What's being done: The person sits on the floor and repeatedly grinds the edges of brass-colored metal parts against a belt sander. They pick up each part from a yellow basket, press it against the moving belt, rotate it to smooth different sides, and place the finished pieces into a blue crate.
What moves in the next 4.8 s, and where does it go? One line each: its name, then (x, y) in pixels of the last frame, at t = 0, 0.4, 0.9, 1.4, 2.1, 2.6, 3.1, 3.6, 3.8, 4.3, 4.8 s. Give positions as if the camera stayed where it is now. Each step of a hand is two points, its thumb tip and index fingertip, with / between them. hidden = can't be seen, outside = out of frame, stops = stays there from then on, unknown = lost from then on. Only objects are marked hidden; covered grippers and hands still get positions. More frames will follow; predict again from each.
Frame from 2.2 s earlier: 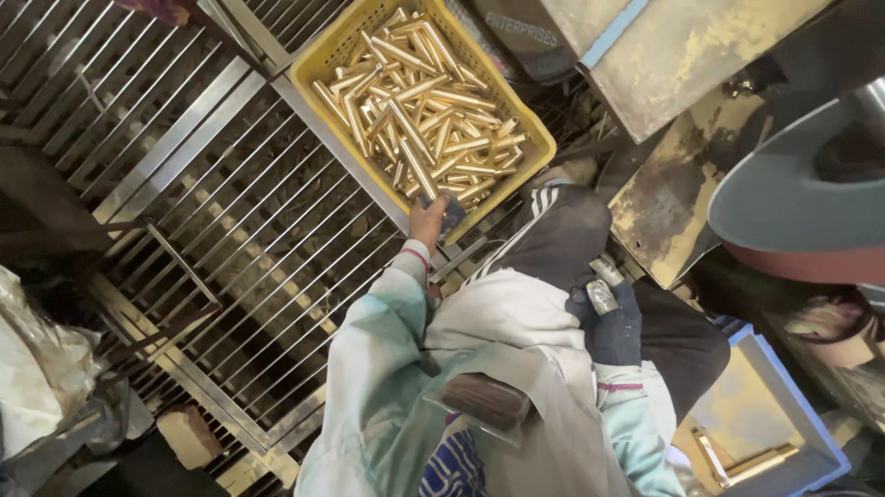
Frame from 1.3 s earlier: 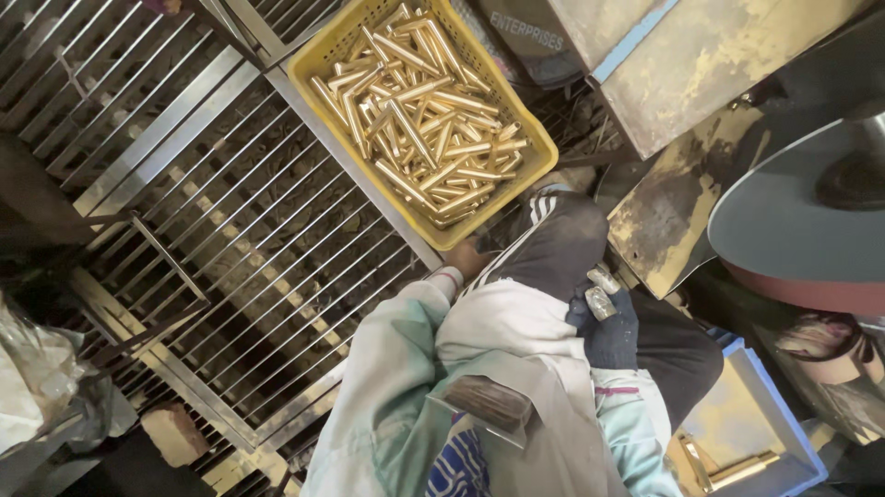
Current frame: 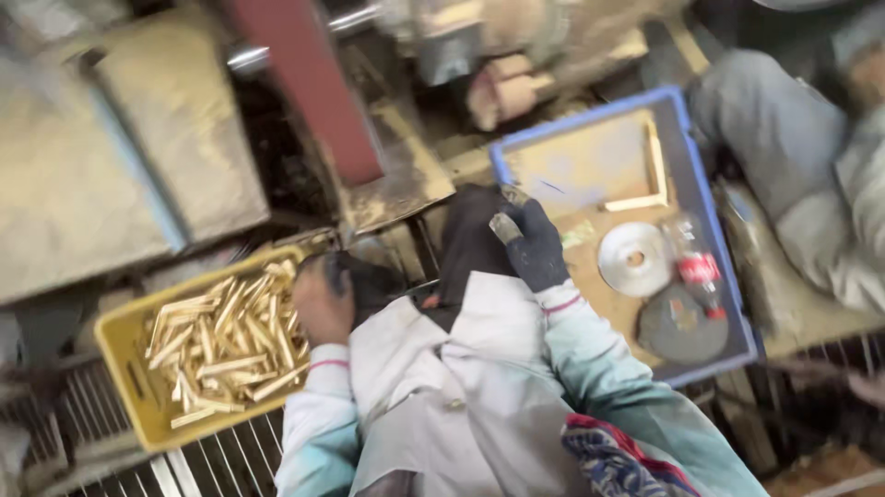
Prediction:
brass L-shaped lever handle: (657, 173) (657, 173) (657, 173) (627, 194) (599, 238) (617, 247) (496, 258) (411, 324) (412, 315) (372, 310) (370, 278)
dark blue rag: (336, 272) (315, 283) (320, 278) (322, 275) (320, 274) (314, 275) (418, 299) (385, 327) (389, 323) (373, 318) (372, 287)
left hand: (346, 270)/(326, 253) (332, 277)/(306, 265) (335, 272)/(311, 259) (338, 270)/(314, 258) (336, 268)/(311, 257) (332, 265)/(306, 258) (420, 300)/(425, 283) (386, 325)/(390, 320) (391, 319)/(393, 313) (358, 302)/(364, 292) (383, 295)/(364, 261)
right hand: (497, 219)/(508, 191) (568, 234)/(578, 202) (624, 186)/(624, 181) (678, 148)/(671, 143) (637, 214)/(633, 200) (615, 229)/(651, 219) (540, 248)/(552, 207) (430, 311)/(417, 283) (429, 300)/(421, 275) (398, 286)/(396, 268) (392, 254)/(390, 237)

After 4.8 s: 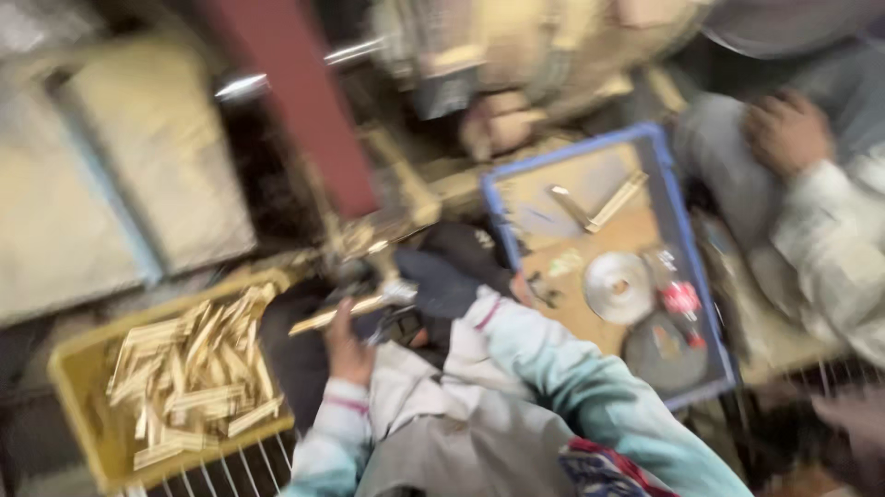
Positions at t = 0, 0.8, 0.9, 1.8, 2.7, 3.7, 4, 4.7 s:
brass L-shaped lever handle: (357, 306) (371, 294) (372, 297) (379, 307) (371, 298) (359, 303) (361, 300) (370, 298)
dark blue rag: (359, 318) (372, 313) (374, 317) (380, 328) (369, 316) (341, 301) (343, 296) (372, 319)
left hand: (370, 325)/(352, 291) (354, 290)/(366, 288) (355, 295)/(367, 292) (360, 306)/(362, 305) (352, 297)/(359, 291) (347, 311)/(342, 291) (347, 304)/(344, 289) (354, 295)/(363, 294)
right hand: (384, 286)/(382, 268) (384, 268)/(382, 258) (386, 269)/(384, 257) (385, 267)/(380, 263) (378, 269)/(370, 255) (393, 323)/(376, 277) (391, 314)/(380, 275) (387, 266)/(381, 255)

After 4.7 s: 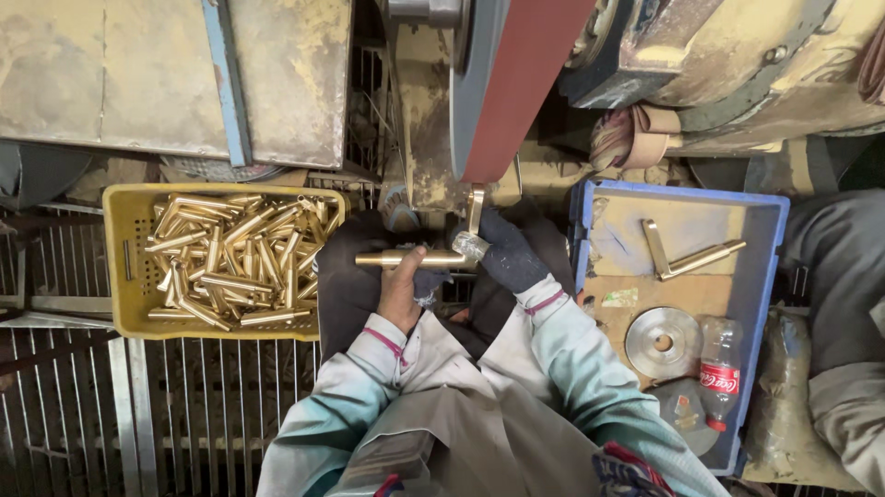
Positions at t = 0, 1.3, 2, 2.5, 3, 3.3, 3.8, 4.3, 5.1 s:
brass L-shaped lever handle: (431, 258) (449, 270) (447, 294) (443, 263) (443, 239) (439, 231) (436, 220) (433, 210) (435, 233)
dark blue rag: (426, 279) (445, 293) (440, 310) (438, 285) (441, 262) (438, 255) (433, 245) (430, 233) (429, 257)
left hand: (419, 250)/(425, 252) (435, 268)/(436, 258) (432, 294)/(435, 282) (427, 258)/(429, 253) (425, 233)/(429, 232) (423, 224)/(427, 218) (420, 211)/(424, 209) (418, 199)/(425, 199) (416, 224)/(421, 219)
right hand: (466, 237)/(463, 223) (476, 249)/(471, 237) (473, 285)/(472, 262) (476, 260)/(475, 237) (472, 243)/(480, 209) (483, 212)/(469, 218) (480, 204)/(463, 217) (475, 197)/(465, 207) (467, 244)/(463, 217)

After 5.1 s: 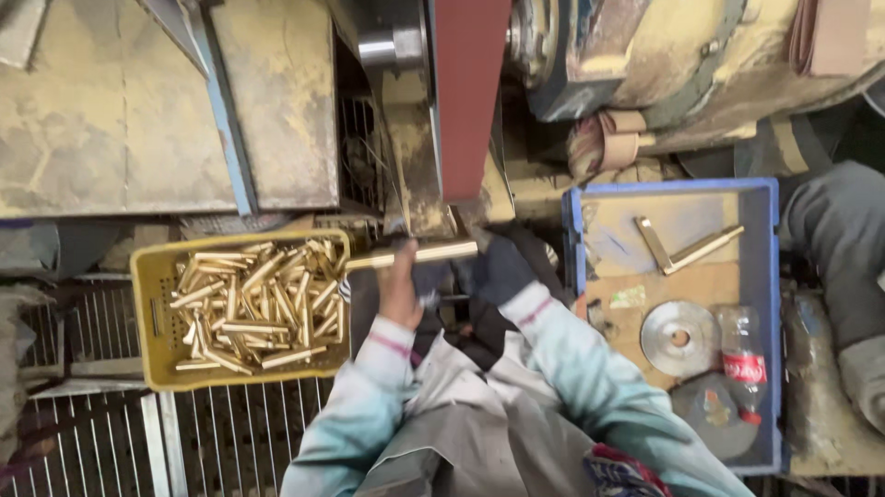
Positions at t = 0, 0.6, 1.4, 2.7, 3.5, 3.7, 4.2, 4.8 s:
brass L-shaped lever handle: (431, 253) (446, 388) (450, 418) (466, 356) (433, 271) (431, 261) (425, 248) (421, 231)
dark blue rag: (429, 276) (438, 387) (442, 413) (426, 291) (431, 246) (429, 241) (426, 237) hidden
left hand: (412, 246)/(417, 242) (437, 405)/(438, 368) (444, 438)/(443, 401) (419, 283)/(424, 266) (436, 218)/(451, 216) (437, 215)/(452, 212) (440, 213)/(454, 211) (436, 206)/(451, 203)
right hand: (462, 258)/(455, 234) (494, 338)/(486, 296) (485, 378)/(473, 329) (453, 378)/(440, 336) (438, 288)/(420, 266) (436, 270)/(418, 251) (434, 245)/(416, 232) (427, 218)/(408, 211)

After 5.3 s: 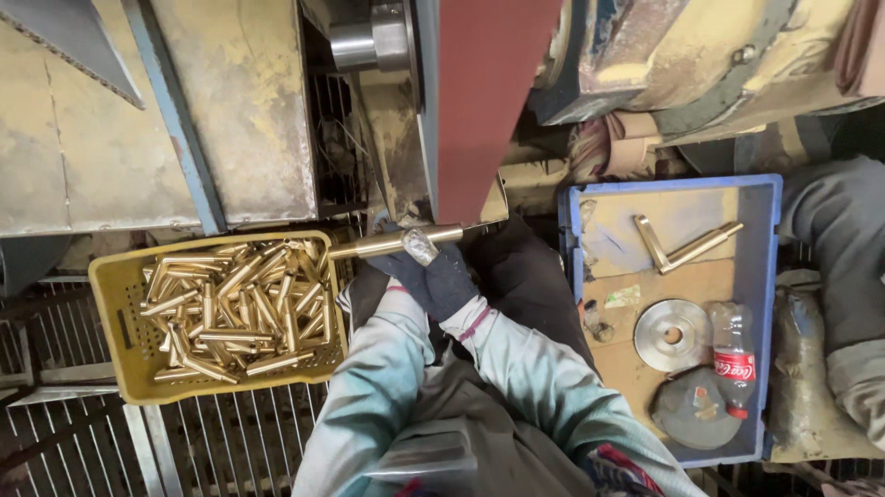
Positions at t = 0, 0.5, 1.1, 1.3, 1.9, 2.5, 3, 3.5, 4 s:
brass L-shaped lever handle: (408, 240) (439, 339) (498, 350) (512, 359) (470, 316) (464, 252) (459, 246) (456, 238) (465, 234)
dark blue rag: hidden (419, 271) (380, 341) (358, 330) (403, 349) (435, 303) (429, 287) (406, 267) (404, 248)
left hand: (427, 213)/(442, 206) (413, 259)/(423, 244) (371, 342)/(359, 310) (380, 336)/(348, 313) (435, 357)/(414, 317) (463, 297)/(434, 268) (454, 277)/(429, 255) (417, 260)/(408, 247) (383, 225)/(395, 220)
right hand: (413, 240)/(399, 224) (449, 352)/(432, 322) (499, 365)/(465, 345) (505, 383)/(483, 341) (482, 332)/(469, 292) (464, 257)/(454, 235) (454, 254)/(449, 230) (454, 260)/(455, 233) (453, 258)/(461, 232)

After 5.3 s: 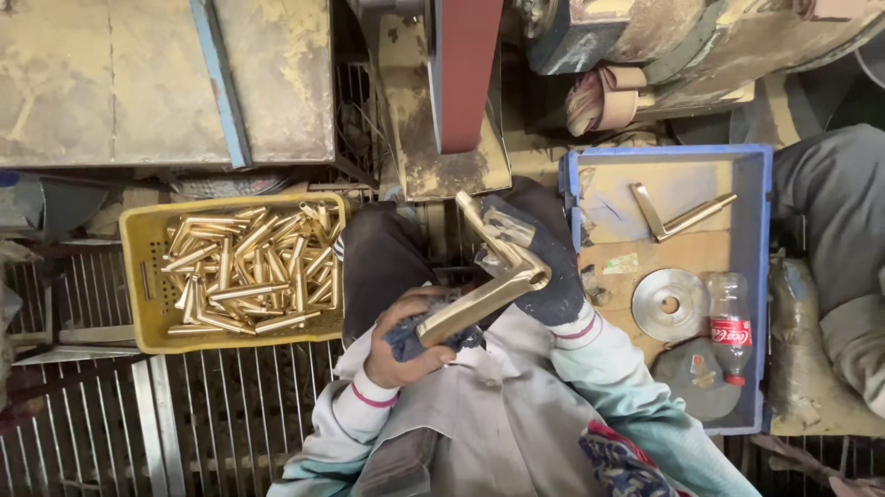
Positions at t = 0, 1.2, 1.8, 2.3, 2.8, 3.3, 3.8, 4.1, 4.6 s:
brass L-shaped lever handle: (495, 293) (470, 227) (467, 175) (472, 177) (469, 167) (480, 259) (478, 271) (489, 250) (487, 208)
dark blue rag: (422, 335) (408, 247) (412, 197) (413, 192) (411, 180) (368, 255) (392, 267) (424, 252) (432, 212)
left hand: (451, 359)/(431, 304) (424, 247)/(415, 219) (417, 186)/(412, 173) (415, 177)/(416, 173) (414, 160)/(416, 159) (394, 258)/(365, 227) (422, 286)/(410, 250) (443, 267)/(438, 230) (443, 207)/(449, 198)
right hand: (492, 268)/(491, 222) (481, 248)/(482, 215) (468, 197)/(471, 170) (462, 194)/(459, 183) (461, 191)/(466, 173) (489, 264)/(503, 229) (492, 281)/(509, 242) (501, 267)/(512, 226) (490, 235)/(508, 198)

